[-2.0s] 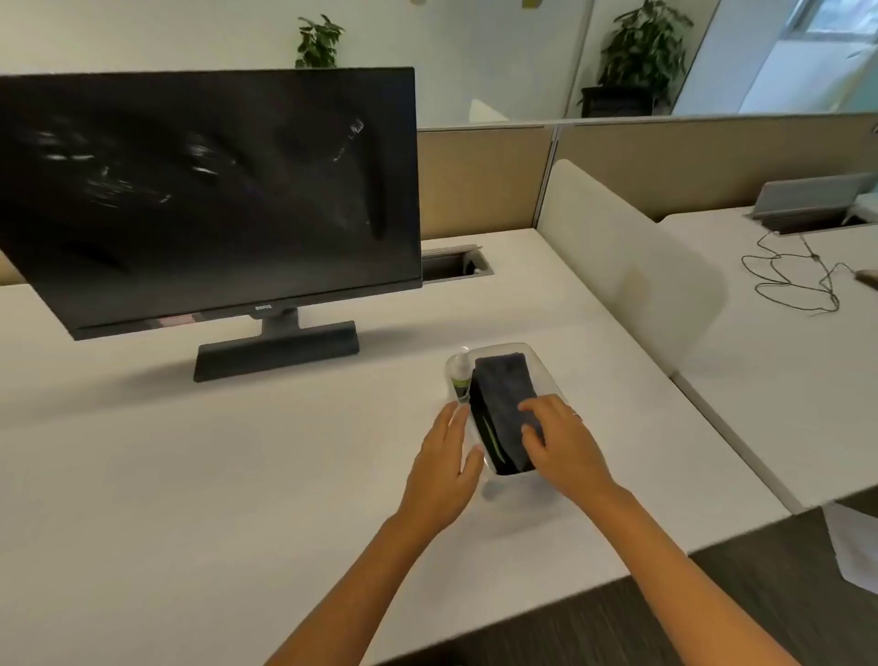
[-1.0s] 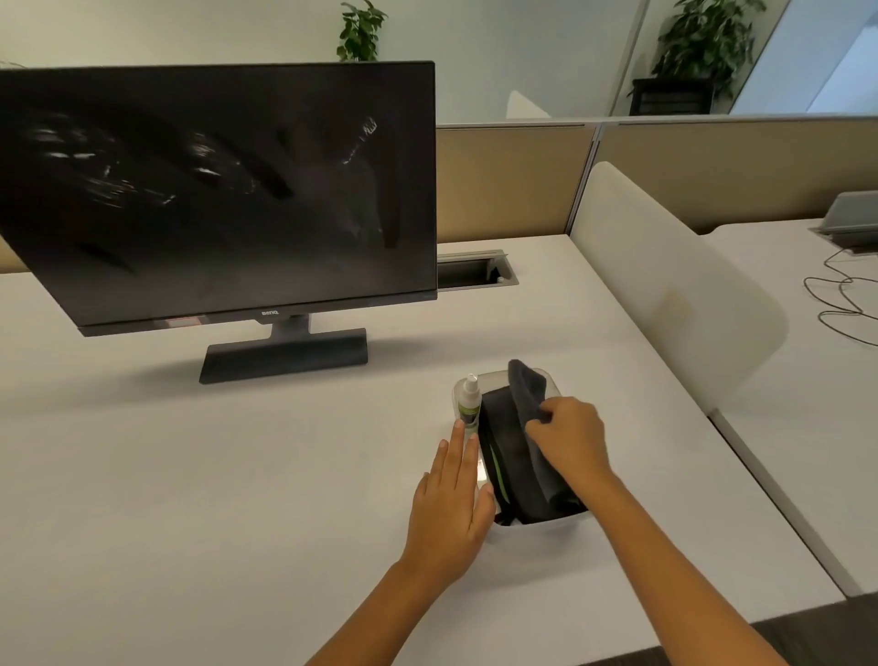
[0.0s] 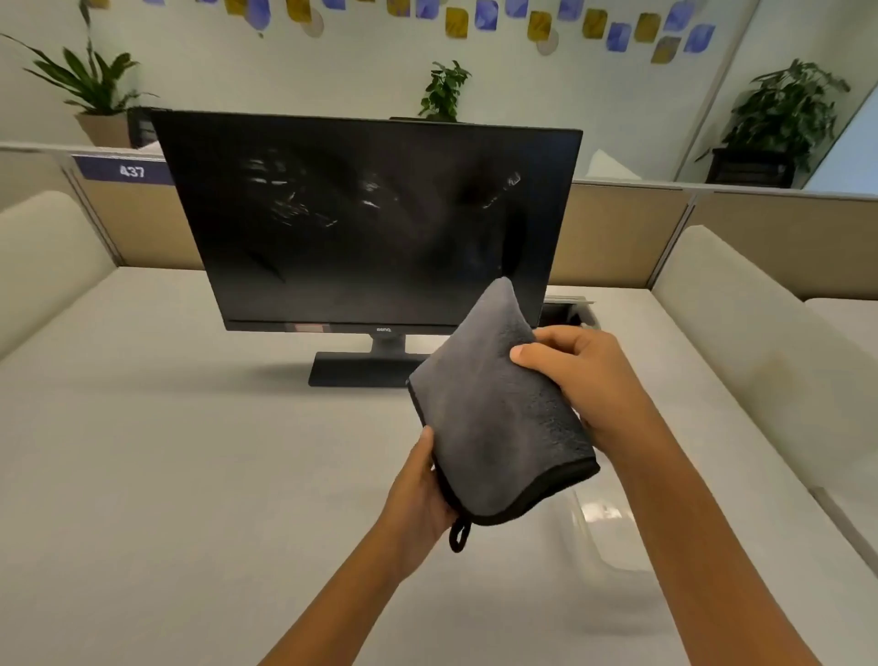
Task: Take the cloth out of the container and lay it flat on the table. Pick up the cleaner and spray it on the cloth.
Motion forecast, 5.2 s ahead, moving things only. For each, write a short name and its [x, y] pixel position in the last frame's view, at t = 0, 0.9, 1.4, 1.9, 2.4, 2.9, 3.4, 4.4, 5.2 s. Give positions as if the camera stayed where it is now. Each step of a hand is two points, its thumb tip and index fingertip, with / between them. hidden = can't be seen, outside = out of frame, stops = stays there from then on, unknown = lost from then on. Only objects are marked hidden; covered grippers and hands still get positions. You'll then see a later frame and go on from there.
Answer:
gray microfiber cloth: [499, 419] [346, 484] [355, 487] [363, 487] stops
small white spray bottle with green label: [566, 434] [566, 434] [566, 434] [566, 434] [569, 432] [558, 387] [453, 427] [452, 450] [441, 454]
left hand: [436, 430]/[465, 437] [322, 478]/[318, 437] [340, 470]/[332, 436] stops
right hand: [511, 341]/[509, 341] [367, 465]/[384, 440] [354, 465]/[380, 432] [471, 402]/[468, 393] [562, 412]/[571, 411] [565, 348]/[572, 349] [460, 370]/[462, 375] [440, 404]/[422, 410] [404, 442]/[419, 402]

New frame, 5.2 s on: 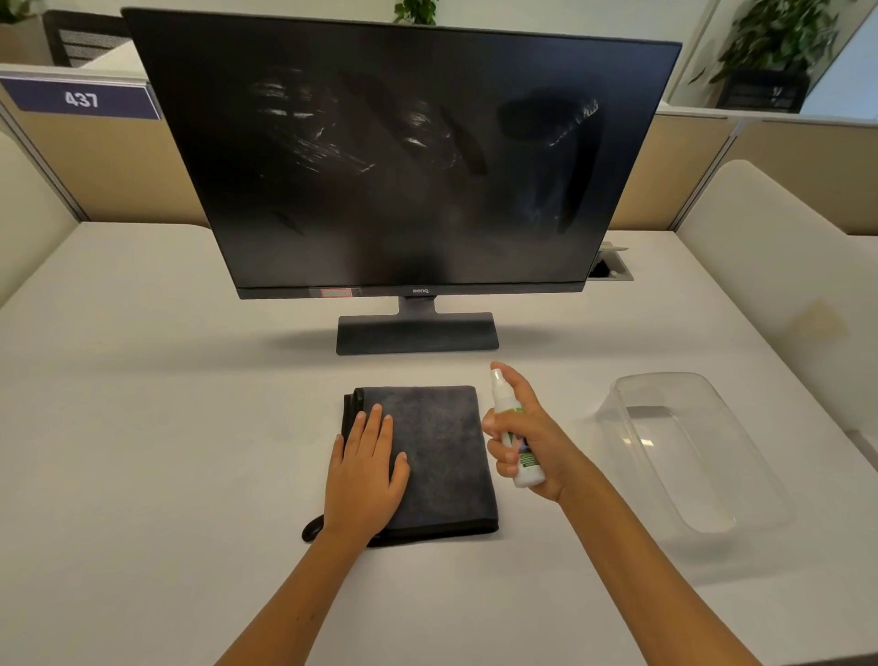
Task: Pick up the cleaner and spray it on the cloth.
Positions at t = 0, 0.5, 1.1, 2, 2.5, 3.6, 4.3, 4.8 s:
small white spray bottle with green label: [514, 428] [466, 432] [482, 432] [473, 395] [490, 402] [490, 443] [519, 406] [539, 401]
right hand: [482, 421]/[488, 375] [460, 442]/[449, 394] [476, 444]/[467, 395] [463, 399]/[461, 356] [476, 410]/[480, 366] [483, 451]/[475, 407] [499, 401]/[520, 391] [517, 401]/[542, 385]

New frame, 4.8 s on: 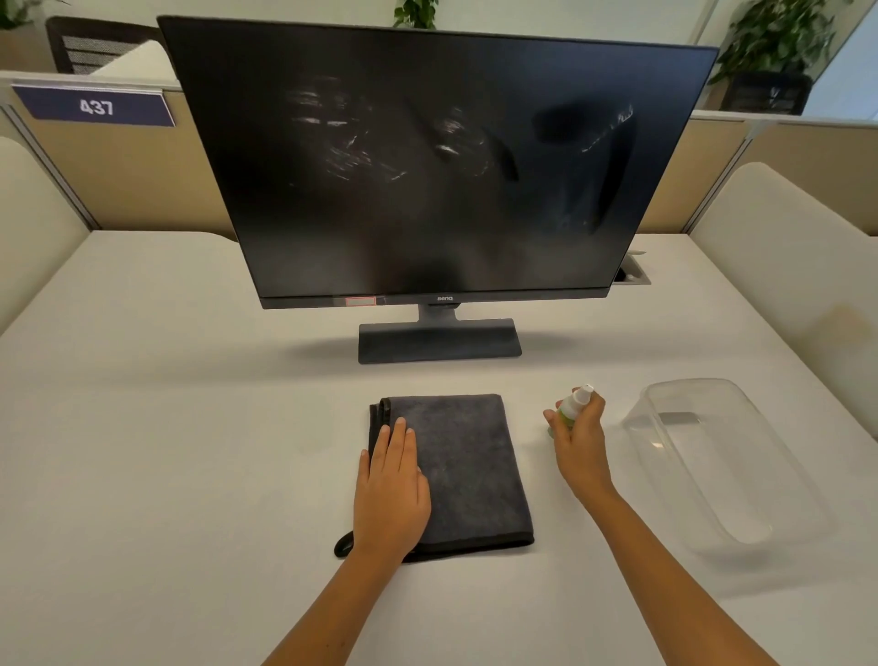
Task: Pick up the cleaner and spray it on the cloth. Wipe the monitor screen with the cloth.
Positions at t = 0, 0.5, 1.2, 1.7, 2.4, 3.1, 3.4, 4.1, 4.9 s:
gray microfiber cloth: [449, 474] [449, 474] [451, 472] [443, 474] [401, 281] [326, 160] [346, 208] [331, 188] [293, 163]
left hand: [418, 464]/[405, 424] [417, 462]/[406, 424] [419, 460]/[405, 422] [415, 461]/[413, 431] [204, 177]/[194, 158] [174, 124]/[205, 103] [182, 125]/[205, 100] [179, 127]/[210, 104] [181, 125]/[203, 100]
right hand: [548, 410]/[572, 392] [554, 456]/[584, 429] [497, 444]/[501, 460] [470, 429]/[469, 427] [421, 235]/[420, 237] [257, 154]/[279, 93] [277, 217]/[286, 150] [267, 196]/[256, 119] [239, 115]/[249, 37]

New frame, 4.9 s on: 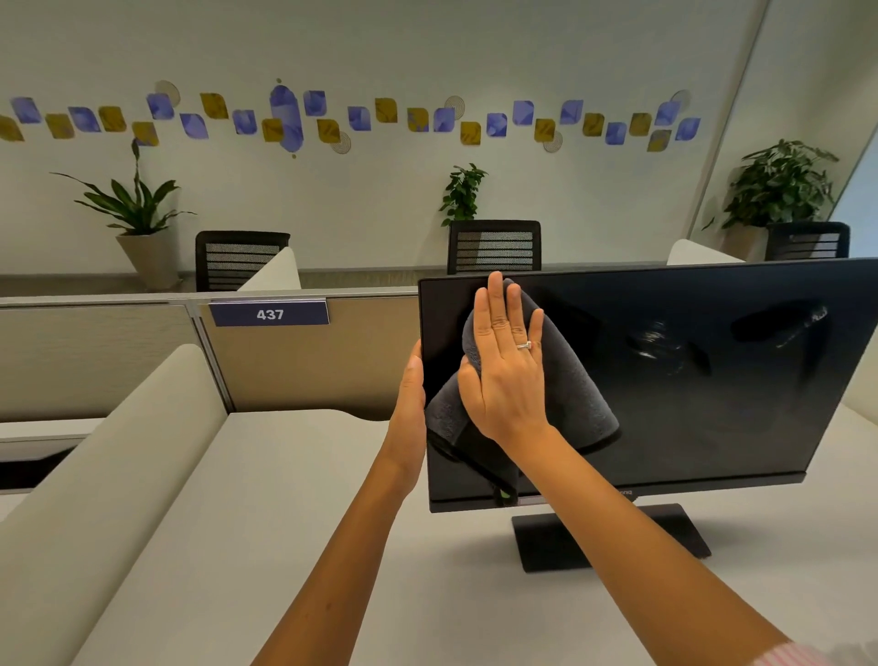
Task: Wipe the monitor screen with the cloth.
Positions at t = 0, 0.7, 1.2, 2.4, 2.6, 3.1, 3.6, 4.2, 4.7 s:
gray microfiber cloth: [519, 387] [524, 396] [524, 385] [494, 424] [498, 444] [495, 377] [544, 376] [687, 380] [592, 369]
left hand: [420, 361]/[440, 338] [417, 363]/[424, 338] [422, 361]/[441, 338] [394, 363]/[426, 344] [398, 365]/[427, 345] [399, 362]/[432, 344] [408, 365]/[430, 344] [417, 358]/[411, 351] [415, 362]/[406, 355]
right hand: [467, 347]/[488, 288] [505, 338]/[526, 299] [478, 337]/[517, 290] [422, 407]/[426, 362] [426, 424]/[430, 380] [425, 344]/[435, 296] [486, 337]/[501, 288] [638, 326]/[670, 282] [522, 334]/[534, 282]

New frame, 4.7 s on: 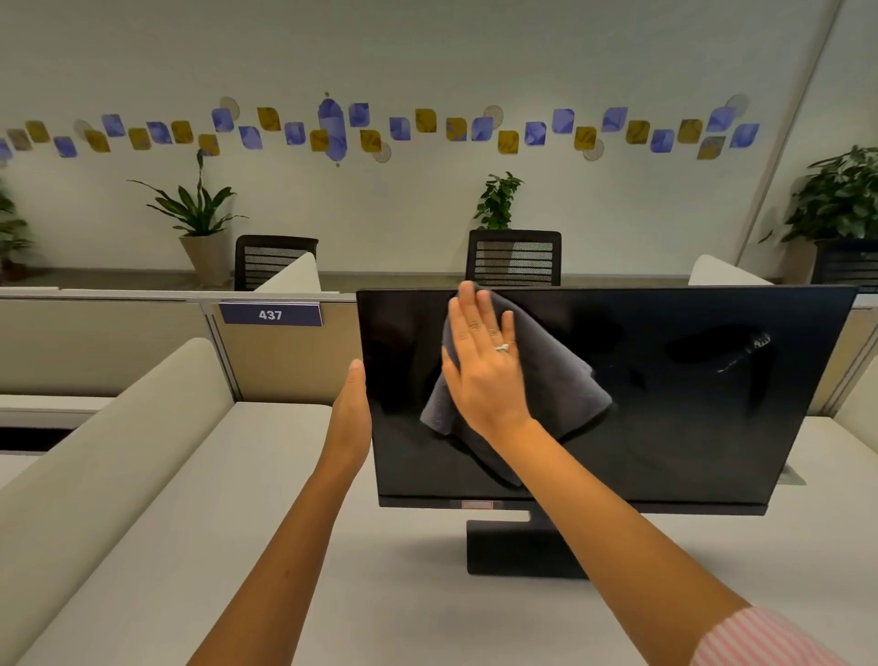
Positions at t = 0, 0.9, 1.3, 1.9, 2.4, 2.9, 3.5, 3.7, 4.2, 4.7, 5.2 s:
gray microfiber cloth: [513, 382] [584, 384] [670, 390] [724, 392] [662, 388] [793, 393] [801, 398] [796, 427] [767, 435] [704, 421] [746, 449]
left hand: [354, 365]/[357, 358] [374, 364]/[356, 348] [482, 332]/[453, 276] [574, 301]/[563, 277] [566, 302]/[566, 280] [557, 300]/[563, 283] [556, 303]/[563, 282] [554, 304]/[563, 283] [551, 309]/[562, 281] [555, 310]/[564, 282] [559, 313]/[568, 282]
right hand: [451, 345]/[462, 297] [525, 347]/[553, 288] [609, 346]/[649, 288] [666, 333]/[717, 287] [598, 347]/[624, 293] [758, 334]/[808, 287] [793, 331]/[850, 298] [780, 367]/[833, 335] [751, 360]/[805, 334] [624, 389]/[648, 340] [697, 391]/[741, 359]

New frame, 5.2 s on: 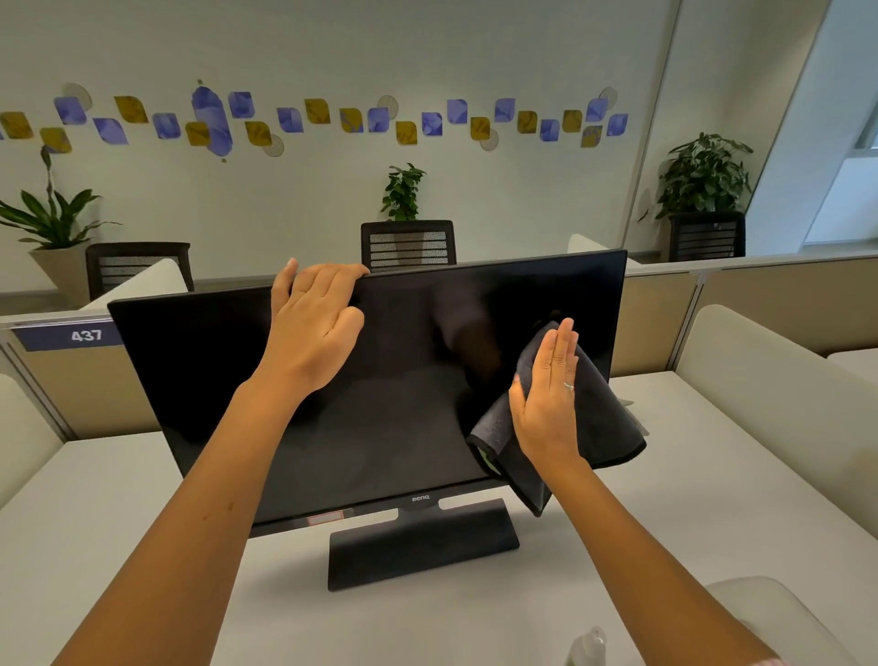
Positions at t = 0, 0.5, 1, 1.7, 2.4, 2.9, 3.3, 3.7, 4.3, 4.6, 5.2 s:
gray microfiber cloth: [557, 416] [538, 412] [412, 402] [413, 425] [269, 431] [292, 516] [262, 510] [240, 455] [355, 477] [312, 490] [322, 442]
left hand: [345, 303]/[363, 269] [199, 377]/[155, 312] [171, 423]/[147, 387] [170, 419]/[154, 379] [129, 450]/[173, 407] [127, 447]/[169, 407] [131, 445]/[165, 407] [148, 444]/[177, 403] [160, 440]/[179, 403] [164, 442]/[179, 404] [185, 444]/[170, 404]
right hand: [512, 366]/[550, 331] [514, 355]/[550, 329] [351, 373]/[377, 328] [360, 406]/[393, 357] [188, 435]/[183, 376] [229, 533]/[214, 478] [203, 496]/[206, 441] [198, 417]/[208, 362] [320, 439]/[358, 403] [262, 459]/[298, 417] [270, 410]/[295, 365]

